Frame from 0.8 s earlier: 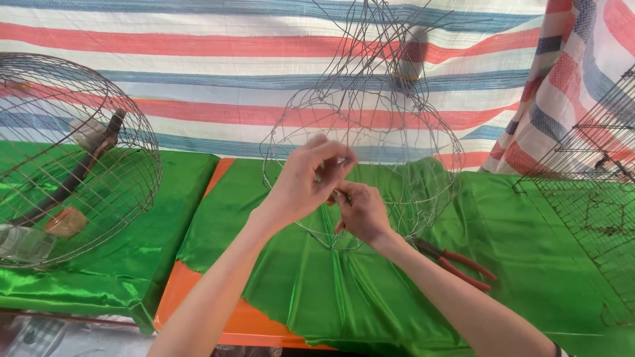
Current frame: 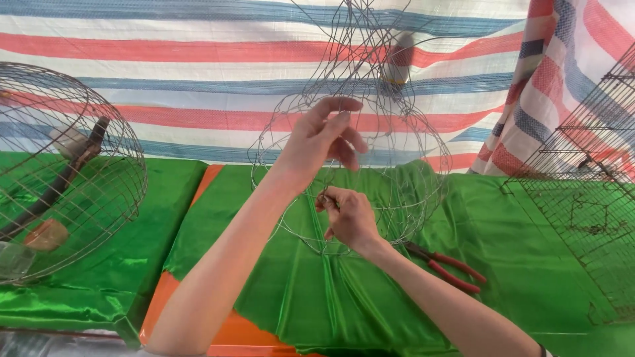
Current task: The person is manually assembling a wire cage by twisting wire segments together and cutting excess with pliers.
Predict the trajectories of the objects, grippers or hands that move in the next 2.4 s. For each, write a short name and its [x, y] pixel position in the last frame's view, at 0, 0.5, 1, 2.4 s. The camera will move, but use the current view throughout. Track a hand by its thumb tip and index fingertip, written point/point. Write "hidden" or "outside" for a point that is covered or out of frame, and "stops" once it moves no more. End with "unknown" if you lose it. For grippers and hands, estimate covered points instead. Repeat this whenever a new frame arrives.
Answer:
left hand: [344, 115]/[358, 105] [321, 162]/[334, 138] [314, 136]/[321, 122] [350, 169]/[338, 179]

